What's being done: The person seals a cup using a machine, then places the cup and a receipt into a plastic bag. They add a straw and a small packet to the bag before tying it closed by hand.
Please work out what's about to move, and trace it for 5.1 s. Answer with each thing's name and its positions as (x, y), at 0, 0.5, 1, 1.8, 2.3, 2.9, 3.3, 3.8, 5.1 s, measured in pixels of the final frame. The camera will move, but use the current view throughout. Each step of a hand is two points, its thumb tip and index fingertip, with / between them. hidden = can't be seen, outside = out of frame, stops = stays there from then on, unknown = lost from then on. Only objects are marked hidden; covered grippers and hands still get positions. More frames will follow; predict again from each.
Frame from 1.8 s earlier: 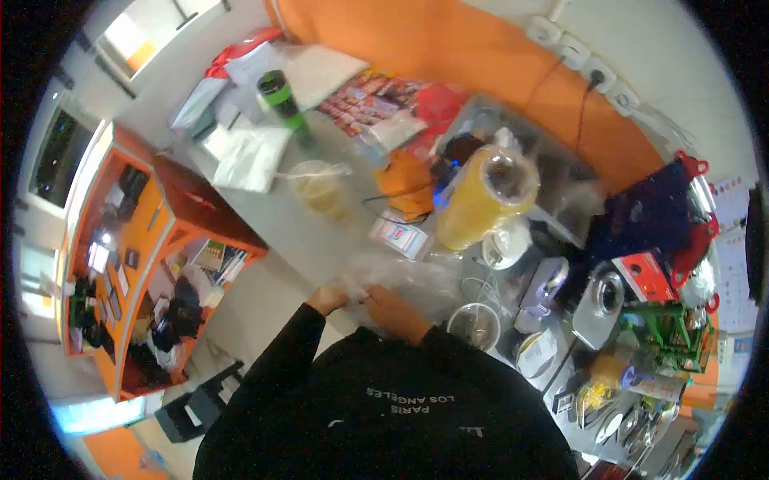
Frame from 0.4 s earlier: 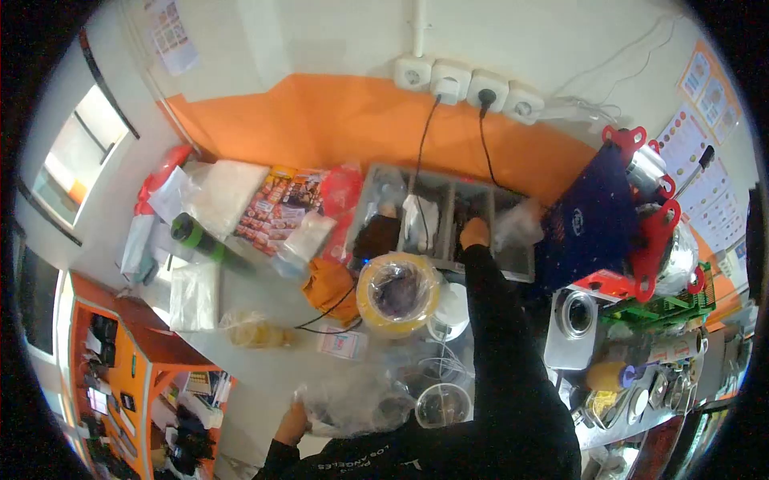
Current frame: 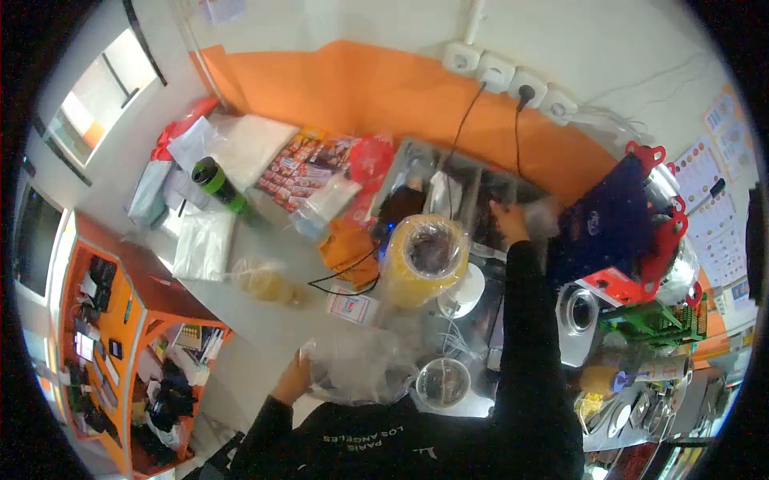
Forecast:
clear plastic bag: (358, 365) (354, 365) (361, 366) (335, 362) (355, 372) (363, 372) (348, 387) (366, 397) (357, 350)
round white-rimmed tub with dark contents: (442, 383) (442, 383) (442, 383) (442, 383) (436, 376) (346, 377) (354, 386) (350, 399) hidden
thin black wrapped straw: hidden hidden hidden (359, 342) (375, 352) (397, 355) (374, 361) (336, 385) hidden
left hand: (309, 369)/(308, 350) (308, 373)/(304, 357) (310, 363)/(306, 351) (299, 358)/(297, 353) (323, 374)/(311, 362) (322, 374)/(319, 370) (303, 382)/(298, 370) (303, 365)/(310, 360) (318, 394)/(328, 368)
right hand: (494, 207)/(500, 210) (484, 220)/(487, 221) (537, 228)/(533, 226) (354, 361)/(350, 344) (421, 396)/(457, 358) (331, 399)/(358, 355) (386, 391)/(405, 371) (451, 389)/(453, 376) (351, 338)/(357, 332)

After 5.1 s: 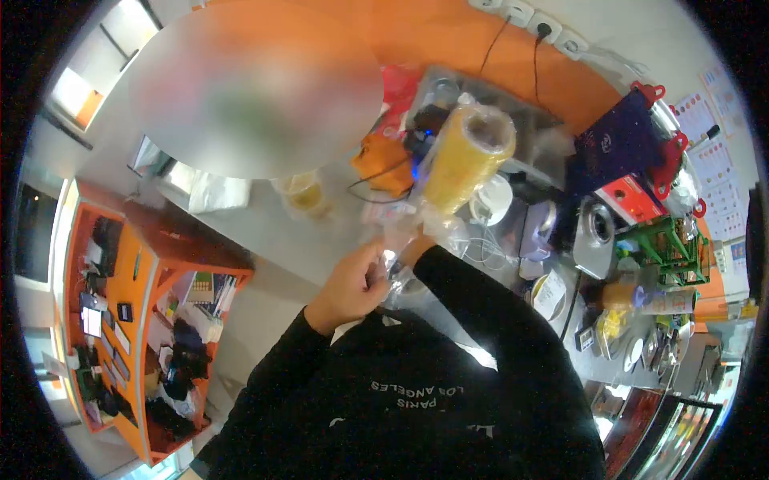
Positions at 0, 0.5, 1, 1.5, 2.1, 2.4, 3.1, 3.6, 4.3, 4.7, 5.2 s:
clear plastic bag: (406, 246) (416, 253) (418, 250) (459, 245) (458, 259) (422, 259) (420, 244) (411, 237) (416, 242) (436, 262) (541, 204)
round white-rimmed tub with dark contents: hidden (396, 270) (403, 255) (415, 256) (436, 259) (427, 259) hidden hidden hidden hidden hidden
blue and white food cup with receipt on top: (548, 295) (548, 295) (548, 295) (548, 295) (546, 291) (511, 261) (397, 272) (405, 243) hidden hidden (538, 235)
left hand: (381, 280)/(395, 244) (357, 266)/(358, 246) (360, 268)/(364, 261) (458, 279)/(461, 252) (413, 268)/(422, 254) (392, 262)/(402, 256) (365, 263)/(375, 258) (376, 221)/(384, 202) (431, 256)/(437, 235) (425, 253)/(436, 239) (603, 168)/(581, 148)
right hand: (391, 246)/(394, 240) (391, 280)/(391, 242) (395, 279)/(399, 229) (475, 265)/(475, 254) (531, 296)/(564, 266) (507, 302)/(524, 208) (389, 275)/(398, 222) (473, 257)/(469, 239) (423, 245)/(430, 205) (448, 270)/(446, 257) (499, 252)/(544, 246)

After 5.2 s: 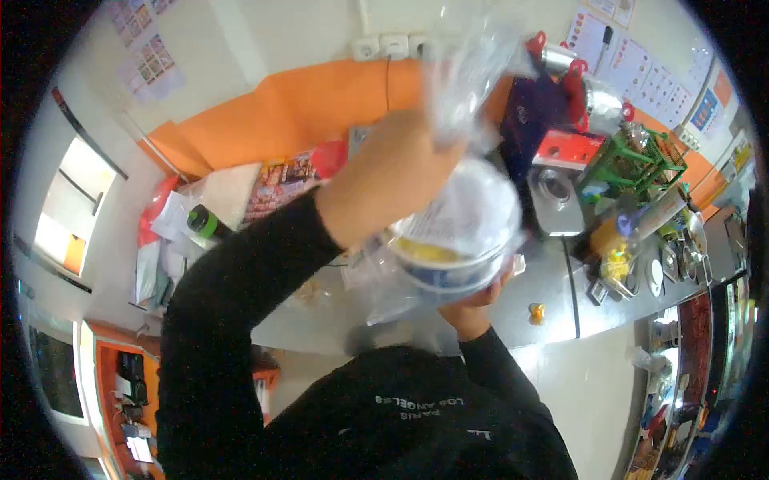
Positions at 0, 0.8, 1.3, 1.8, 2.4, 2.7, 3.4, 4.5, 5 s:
clear plastic bag: (447, 204) (448, 308) (388, 307) (385, 322) (385, 311) (389, 308) (380, 329) (382, 327) (366, 305)
blue and white food cup with receipt on top: (454, 228) (460, 321) (392, 313) (396, 313) (400, 312) hidden hidden hidden hidden
white twist tie: hidden hidden hidden (467, 254) (495, 229) (492, 221) (368, 319) hidden (376, 308)
left hand: (461, 149)/(443, 144) (453, 250)/(445, 242) (369, 305)/(373, 297) (369, 329)/(363, 322) (379, 307)/(379, 303) (385, 311)/(378, 298) (377, 338)/(380, 325) (376, 329)/(374, 321) (375, 310)/(370, 296)
right hand: (448, 259)/(481, 234) (381, 308)/(378, 298) (486, 197)/(488, 208) (483, 257)/(484, 257) (506, 232)/(506, 228) (515, 228)/(514, 220) (379, 304)/(375, 297) (384, 314)/(375, 307) (393, 314)/(390, 304)

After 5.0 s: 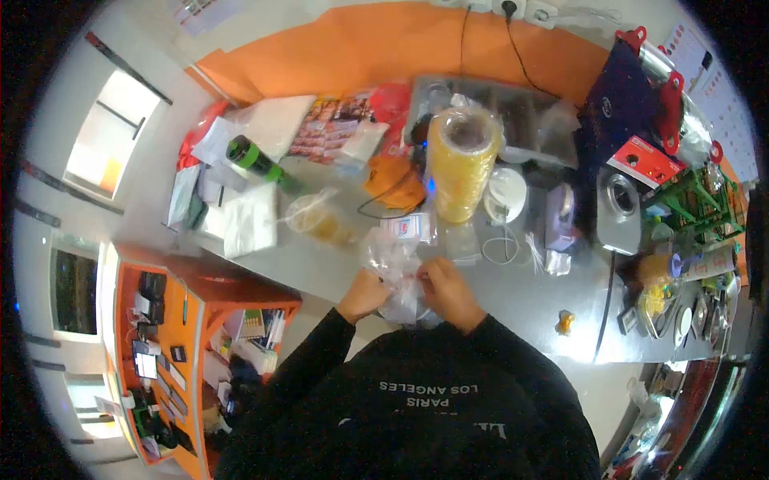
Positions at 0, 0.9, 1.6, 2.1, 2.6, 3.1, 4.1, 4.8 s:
white twist tie: hidden hidden hidden hidden hidden hidden (533, 251) (552, 245)
left hand: (405, 281)/(404, 264) (403, 296)/(405, 284) (403, 297)/(406, 288) (406, 294)/(407, 287) (411, 297)/(415, 290) (403, 300)/(405, 291) (482, 296)/(480, 267) (550, 248)/(543, 245)
right hand: (422, 290)/(421, 279) (420, 284)/(424, 280) (424, 293)/(429, 290) (423, 290)/(428, 289) (425, 284)/(423, 279) (447, 292)/(442, 289) (530, 234)/(533, 229) (565, 242)/(566, 235)

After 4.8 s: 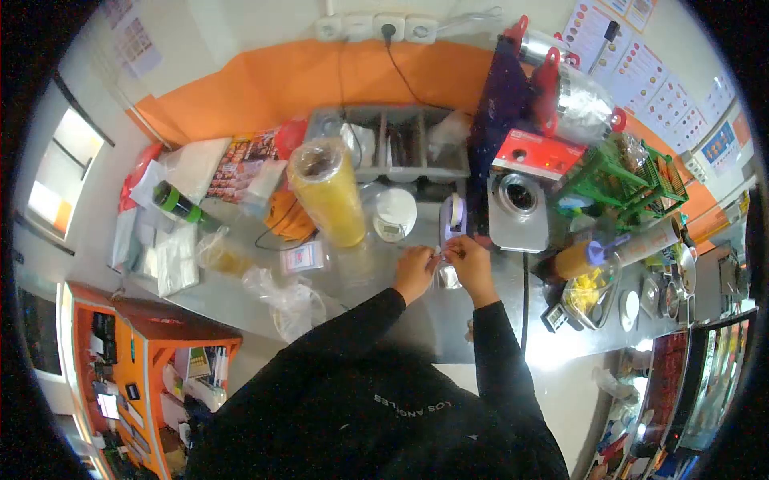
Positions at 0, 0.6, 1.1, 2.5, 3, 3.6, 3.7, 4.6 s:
blue and white food cup with receipt on top: (298, 314) (298, 314) (298, 314) (286, 316) (289, 313) (289, 302) (287, 299) (266, 318)
bagged cup of yellow drink: (225, 254) (225, 254) (225, 254) (196, 273) (186, 269) (207, 269) (207, 269) hidden
left hand: (438, 259)/(431, 257) (412, 265)/(397, 245) (186, 270)/(180, 258) (193, 256)/(202, 243) (191, 263)/(200, 249) (232, 319)/(235, 290) (240, 317)/(244, 284) (246, 299)/(246, 270)
right hand: (448, 251)/(449, 244) (477, 233)/(474, 232) (236, 241)/(231, 222) (257, 289)/(278, 274) (275, 312)/(280, 291) (269, 327)/(259, 310) (264, 321)/(254, 306) (245, 290)/(245, 266)

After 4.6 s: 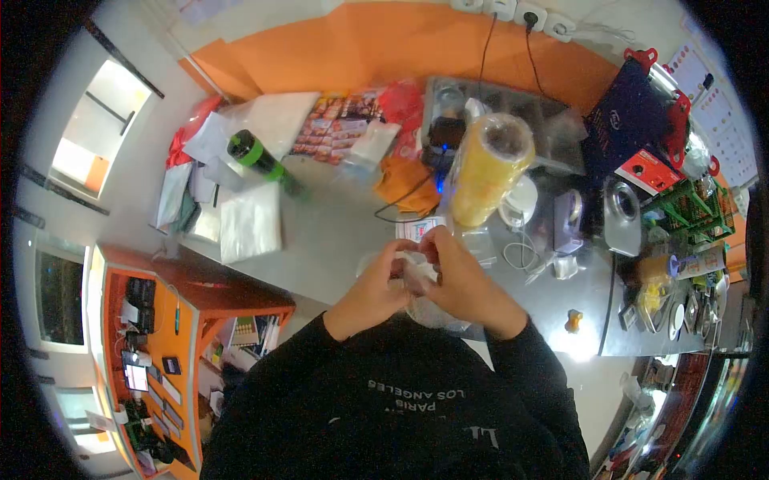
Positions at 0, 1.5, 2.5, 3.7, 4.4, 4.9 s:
clear plastic bag: (428, 294) (414, 288) (422, 288) (415, 287) stops
blue and white food cup with receipt on top: (435, 306) (417, 296) stops
white twist tie: hidden hidden (412, 248) (399, 262) (402, 257) (405, 263)
left hand: (419, 284)/(417, 249) (396, 273)/(400, 238) (399, 266)/(393, 251) (381, 271)/(381, 266) (388, 265)/(383, 256) (385, 268)/(376, 267)
right hand: (425, 274)/(431, 246) (470, 252)/(460, 243) (431, 264)/(432, 255) (417, 257)/(422, 256) (420, 253)/(422, 248) (428, 264)/(433, 263)

